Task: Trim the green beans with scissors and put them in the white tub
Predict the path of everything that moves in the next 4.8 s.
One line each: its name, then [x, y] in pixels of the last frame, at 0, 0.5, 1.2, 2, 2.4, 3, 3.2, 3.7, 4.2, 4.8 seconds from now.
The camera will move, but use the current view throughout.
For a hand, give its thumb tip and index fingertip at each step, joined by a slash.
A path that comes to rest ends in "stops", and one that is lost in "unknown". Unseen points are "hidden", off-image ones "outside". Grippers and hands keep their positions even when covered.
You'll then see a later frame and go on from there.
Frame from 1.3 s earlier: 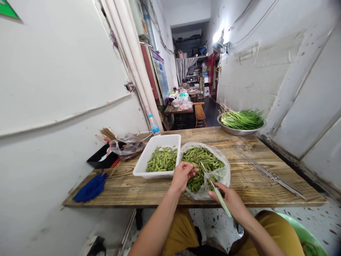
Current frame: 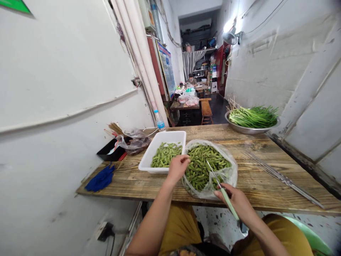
scissors with pale green handles: [222, 190] [226, 193] [222, 189] [222, 191] [221, 193] [226, 192] [229, 192] [230, 192] [224, 188] [223, 188]
green bean pod: hidden hidden hidden hidden hidden hidden hidden [202, 154] [209, 168] [206, 169]
left hand: [189, 160]/[190, 158] [194, 156]/[196, 155] [211, 171]/[208, 168] [207, 171]/[205, 170] [205, 173]/[207, 179] [184, 159]/[185, 156] [187, 152]/[187, 149] [203, 155]/[203, 153] [210, 169]/[210, 167] [207, 164]/[201, 165]
right hand: [216, 193]/[216, 188] [220, 196]/[218, 189] [214, 190]/[214, 187] [216, 193]/[215, 188] [216, 196]/[217, 185] [222, 194]/[221, 188] [223, 194]/[222, 183] [223, 192]/[222, 185] [219, 188]/[218, 187] [216, 189]/[214, 188]

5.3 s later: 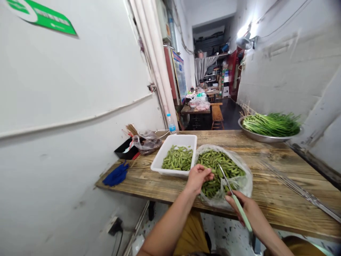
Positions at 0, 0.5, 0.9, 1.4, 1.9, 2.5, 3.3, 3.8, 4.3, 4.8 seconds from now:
scissors with pale green handles: [234, 196] [238, 200] [235, 200] [231, 196] [232, 196] [229, 198] [226, 201] [234, 199] [234, 201] [227, 199]
green bean pod: hidden hidden [205, 165] [218, 175] [211, 174] [210, 174] [211, 180] hidden hidden hidden
green bean pod: hidden hidden hidden hidden hidden hidden hidden hidden [209, 171] [215, 182]
left hand: [206, 167]/[202, 169] [208, 168]/[211, 168] [206, 165]/[208, 165] [219, 173]/[216, 173] [213, 172]/[210, 172] [211, 174]/[211, 179] [215, 181]/[215, 181] [190, 159]/[192, 154] [211, 173]/[212, 172] [217, 178]/[218, 182]
right hand: [223, 197]/[222, 196] [230, 198]/[227, 194] [226, 199]/[225, 195] [225, 191]/[225, 204] [225, 195]/[221, 193] [222, 199]/[219, 195] [221, 203]/[219, 197] [227, 201]/[225, 195] [227, 204]/[225, 197] [221, 199]/[219, 195]

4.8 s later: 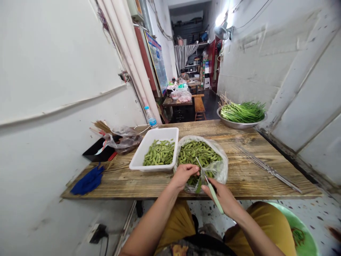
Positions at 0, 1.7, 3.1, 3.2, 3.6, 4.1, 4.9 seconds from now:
scissors with pale green handles: [209, 185] [215, 190] [210, 191] [210, 191] [211, 186] [216, 190] [210, 190]
green bean pod: hidden hidden [197, 173] [197, 173] [180, 161] hidden hidden
green bean pod: hidden hidden hidden hidden hidden [199, 184] [192, 178]
left hand: [200, 167]/[201, 171] [194, 178]/[194, 180] [198, 171]/[197, 172] [198, 171]/[198, 173] [180, 160]/[181, 160] [202, 188]/[201, 185] [194, 173]/[193, 173]
right hand: [204, 186]/[202, 182] [208, 190]/[207, 187] [203, 194]/[203, 186] [203, 195]/[202, 187] [204, 189]/[205, 190] [209, 190]/[208, 190] [204, 194]/[204, 191]

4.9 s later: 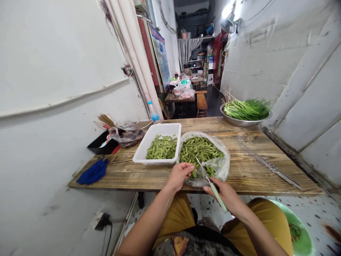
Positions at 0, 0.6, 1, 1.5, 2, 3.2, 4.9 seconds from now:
scissors with pale green handles: [211, 184] [208, 181] [210, 182] [214, 181] [214, 184] [210, 176] [216, 180]
left hand: [196, 167]/[195, 168] [194, 163]/[193, 164] [195, 163]/[192, 164] [171, 152]/[171, 147] [187, 162]/[189, 166] [197, 160]/[197, 160] [183, 157]/[183, 155]
right hand: [205, 187]/[205, 185] [202, 185]/[203, 184] [204, 183]/[203, 185] [208, 181]/[207, 180] [207, 185]/[205, 184] [204, 177]/[203, 179] [209, 180]/[207, 176]

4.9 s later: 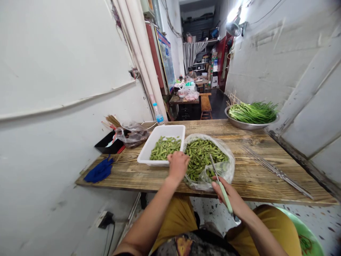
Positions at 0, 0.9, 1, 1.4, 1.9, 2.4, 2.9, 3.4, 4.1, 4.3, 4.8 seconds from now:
scissors with pale green handles: [220, 184] [214, 188] [213, 189] [210, 185] [214, 185] [213, 187] [215, 185] [227, 197] [216, 186] stops
green bean pod: hidden [194, 165] [195, 166] [200, 170] [197, 169] [197, 168] [198, 170] hidden hidden hidden hidden
left hand: [187, 159]/[187, 157] [192, 159]/[192, 161] [194, 159]/[193, 162] [201, 165]/[200, 168] [198, 162]/[195, 163] [201, 169]/[202, 170] [195, 164]/[195, 163] [202, 173]/[203, 171] [202, 167]/[202, 170] [202, 169]/[203, 174] [198, 162]/[196, 163]
right hand: [213, 183]/[211, 179] [208, 191]/[207, 189] [207, 190]/[206, 189] [203, 185]/[203, 188] [208, 186]/[206, 182] [208, 190]/[211, 178] [212, 186]/[212, 181] [225, 186]/[215, 192] [211, 188]/[210, 180] [209, 188]/[208, 184] [207, 184]/[204, 181]

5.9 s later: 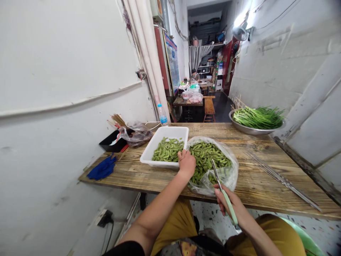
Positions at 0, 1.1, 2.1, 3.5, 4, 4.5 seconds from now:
scissors with pale green handles: [222, 191] [217, 187] [216, 186] [221, 191] stops
left hand: [193, 158]/[197, 164] [209, 168]/[208, 173] [206, 166]/[202, 167] [209, 171]/[209, 170] [210, 175]/[210, 173] [207, 166]/[203, 166]
right hand: [215, 190]/[212, 186] [211, 188]/[210, 187] [210, 185]/[212, 193] [214, 191]/[212, 187] [214, 192]/[212, 188] [213, 188]/[209, 188]

